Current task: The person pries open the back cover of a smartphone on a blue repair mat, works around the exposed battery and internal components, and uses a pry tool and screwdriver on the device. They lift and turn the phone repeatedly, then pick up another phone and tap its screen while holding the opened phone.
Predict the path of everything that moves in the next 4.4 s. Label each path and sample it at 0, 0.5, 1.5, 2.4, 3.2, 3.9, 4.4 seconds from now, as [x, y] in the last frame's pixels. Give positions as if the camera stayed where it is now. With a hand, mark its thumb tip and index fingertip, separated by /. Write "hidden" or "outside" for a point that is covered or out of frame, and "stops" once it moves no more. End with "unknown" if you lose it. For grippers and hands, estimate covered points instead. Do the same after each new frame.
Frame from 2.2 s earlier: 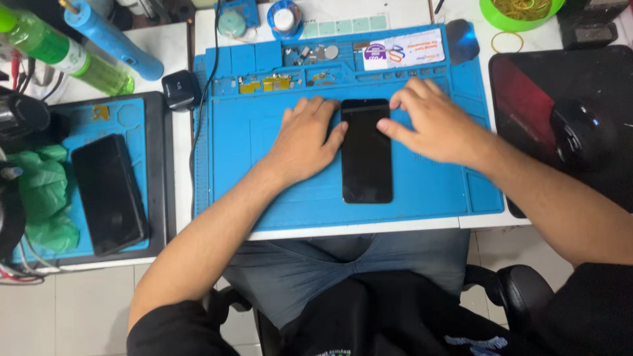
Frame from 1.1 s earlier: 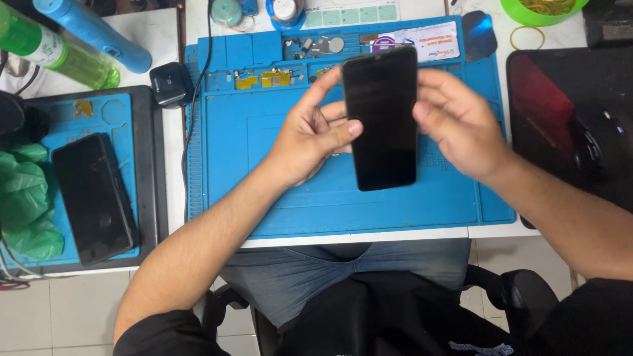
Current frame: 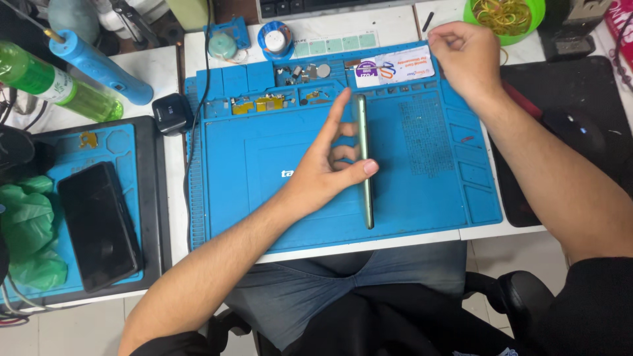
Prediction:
smartphone with black screen: [365, 160] [360, 158] [367, 157] [351, 166] [351, 160] [357, 150] [365, 150]
thin SIM ejector pin: hidden [396, 97] [387, 121] [468, 27] [432, 33] hidden hidden
left hand: [373, 170]/[343, 94] [371, 166]/[341, 91] [367, 160]/[341, 102] [347, 146]/[333, 95] [353, 154]/[348, 88] [354, 140]/[356, 92] [329, 123]/[332, 97]
right hand: [420, 26]/[419, 23] [411, 92]/[421, 86] [397, 129]/[406, 125] [463, 26]/[466, 19] [425, 23]/[426, 23] [368, 117]/[364, 81] [370, 124]/[371, 90]

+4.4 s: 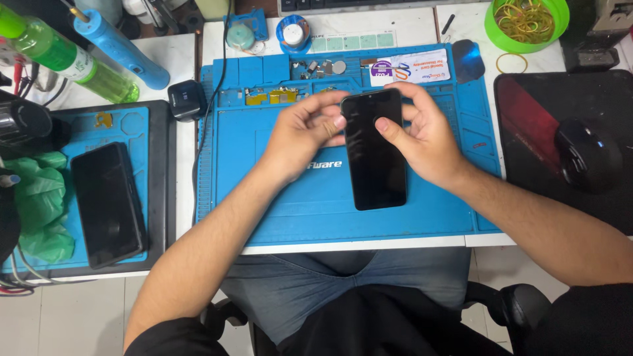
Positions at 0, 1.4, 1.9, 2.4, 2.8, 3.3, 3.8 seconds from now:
smartphone with black screen: [375, 150] [376, 149] [376, 151] [378, 149] [411, 122] [415, 114] [389, 119]
small black SIM tray: hidden [340, 121] [341, 117] [342, 117] [325, 111] hidden hidden
left hand: [341, 121]/[346, 96] [334, 119]/[339, 109] [332, 115]/[342, 108] [343, 114]/[347, 109] [343, 111]/[338, 105] [348, 117]/[346, 111] [356, 124]/[364, 94]
right hand: [382, 125]/[386, 91] [382, 124]/[390, 87] [382, 125]/[389, 91] [386, 123]/[392, 89] [427, 90]/[438, 66] [432, 82]/[448, 56] [438, 85]/[428, 59]

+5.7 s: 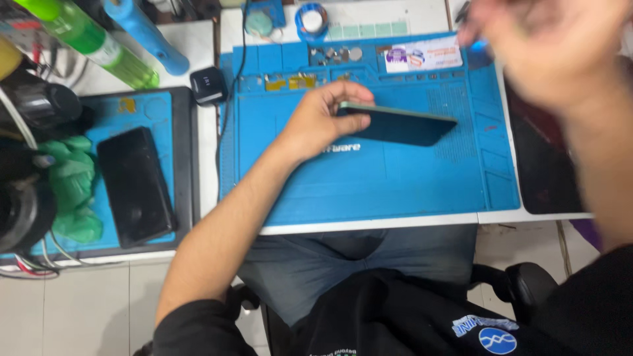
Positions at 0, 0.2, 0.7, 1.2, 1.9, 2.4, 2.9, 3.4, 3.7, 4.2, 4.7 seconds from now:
smartphone with black screen: [398, 124] [394, 120] [369, 116] [434, 101] [430, 115] [432, 115] [436, 117] [436, 112] [437, 113] [399, 81] [376, 120]
thin metal pry pick: [465, 36] [439, 91] [439, 105] hidden hidden hidden hidden hidden hidden [526, 48] [435, 110]
left hand: [367, 123]/[371, 100] [359, 111]/[361, 95] [334, 85]/[332, 81] [376, 132]/[391, 133] [388, 149]/[407, 147] [388, 148]/[408, 146] [390, 151]/[407, 146] [388, 147]/[407, 146] [389, 146]/[408, 144] [355, 107]/[354, 99] [348, 106]/[347, 105]
right hand: [496, 15]/outside [444, 92]/[443, 87] [454, 98]/[445, 97] [441, 111]/[432, 69] [454, 130]/[423, 79] [455, 131]/[422, 85] [471, 121]/[425, 92] [458, 125]/[425, 92] [458, 127]/[422, 86] [537, 48]/[524, 33] [442, 109]/[442, 102]

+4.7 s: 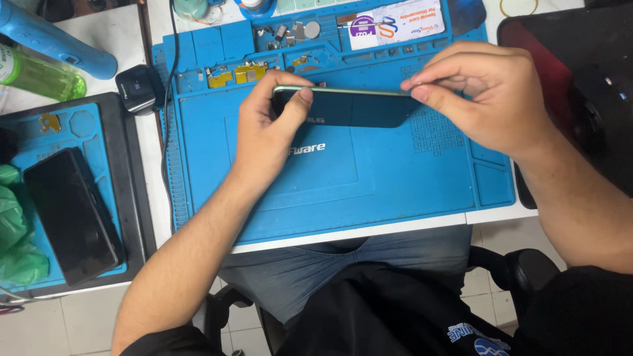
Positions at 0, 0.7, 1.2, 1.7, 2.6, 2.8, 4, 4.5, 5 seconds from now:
smartphone with black screen: [344, 107] [346, 110] [342, 109] [328, 117] [335, 137] [332, 138] [349, 131] [365, 126] [365, 122]
thin metal pry pick: [410, 91] [406, 96] [375, 95] [321, 112] [384, 119] [381, 122] [372, 108] [388, 99] [371, 110]
left hand: [309, 94]/[309, 91] [311, 101]/[308, 100] [316, 99]/[314, 98] [342, 124]/[331, 95] [371, 142]/[312, 99] [368, 138]/[308, 96] [386, 140]/[319, 79] [394, 132]/[337, 65] [401, 135]/[349, 73]
right hand: [418, 89]/[417, 81] [415, 94]/[416, 91] [379, 98]/[382, 102] [326, 120]/[326, 119] [397, 119]/[403, 108] [395, 119]/[399, 113] [384, 115]/[389, 106] [399, 97]/[400, 81] [383, 111]/[379, 109]

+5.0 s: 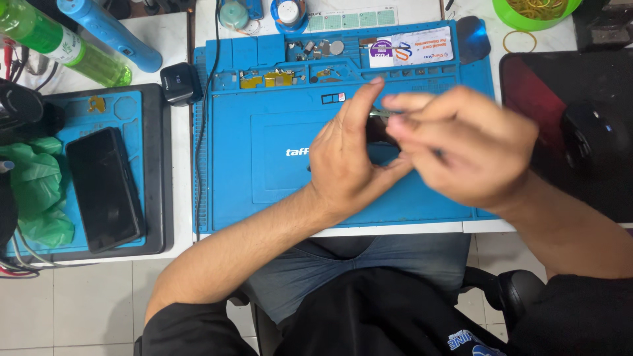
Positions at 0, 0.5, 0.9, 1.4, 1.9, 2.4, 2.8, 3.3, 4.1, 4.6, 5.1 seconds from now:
smartphone with black screen: [380, 131] [387, 126] [359, 130] [336, 139] [341, 136] [360, 127] [363, 128] [363, 133] [352, 129] [355, 123] [366, 111]
thin metal pry pick: [388, 118] [395, 105] [422, 102] [403, 115] [393, 117] [407, 117] [390, 127] [404, 123] [368, 126] [367, 114] [380, 104]
left hand: [411, 146]/[372, 86] [416, 145]/[374, 84] [362, 149]/[362, 105] [345, 151]/[365, 110] [353, 139]/[381, 106] [331, 130]/[321, 102] [344, 129]/[333, 115] [324, 120]/[325, 115] [329, 120]/[336, 117] [349, 129]/[345, 104] [397, 123]/[339, 71]
right hand: [398, 120]/[395, 117] [406, 109]/[415, 103] [424, 108]/[427, 101] [414, 114]/[416, 113] [405, 121]/[401, 121] [413, 121]/[416, 117] [395, 131]/[399, 134] [410, 121]/[410, 113] [370, 129]/[373, 127] [370, 116]/[373, 114] [383, 110]/[388, 104]

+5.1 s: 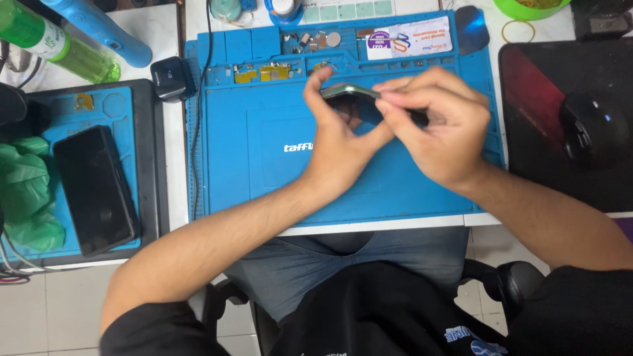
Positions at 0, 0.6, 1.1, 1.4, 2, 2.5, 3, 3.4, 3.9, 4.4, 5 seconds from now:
smartphone with black screen: [364, 105] [370, 109] [376, 110] [362, 124] [360, 133] [358, 130] [306, 100] [296, 93] [281, 94] [286, 96] [341, 123]
green phone back cover: hidden hidden hidden [376, 117] [374, 127] [375, 124] [403, 73] [447, 66] [439, 92] [419, 120] [399, 148]
thin metal pry pick: [379, 97] [422, 100] [408, 103] [407, 94] [384, 112] [384, 112] hidden hidden hidden hidden [421, 63]
left hand: [396, 117]/[335, 64] [387, 132]/[340, 56] [389, 131]/[349, 58] [376, 124]/[328, 35] [353, 106]/[339, 51] [345, 99]/[337, 45] [265, 53]/[291, 20] [244, 34]/[307, 13] [235, 40]/outside [228, 38]/[287, 18] [306, 62]/[351, 36]
right hand: [382, 103]/[387, 97] [433, 101]/[445, 88] [415, 100]/[422, 106] [418, 104]/[410, 79] [382, 173]/[376, 97] [387, 166]/[378, 97] [431, 95]/[415, 65] [488, 75]/[455, 42] [484, 105]/[454, 98] [446, 115]/[426, 106] [416, 109]/[417, 48]

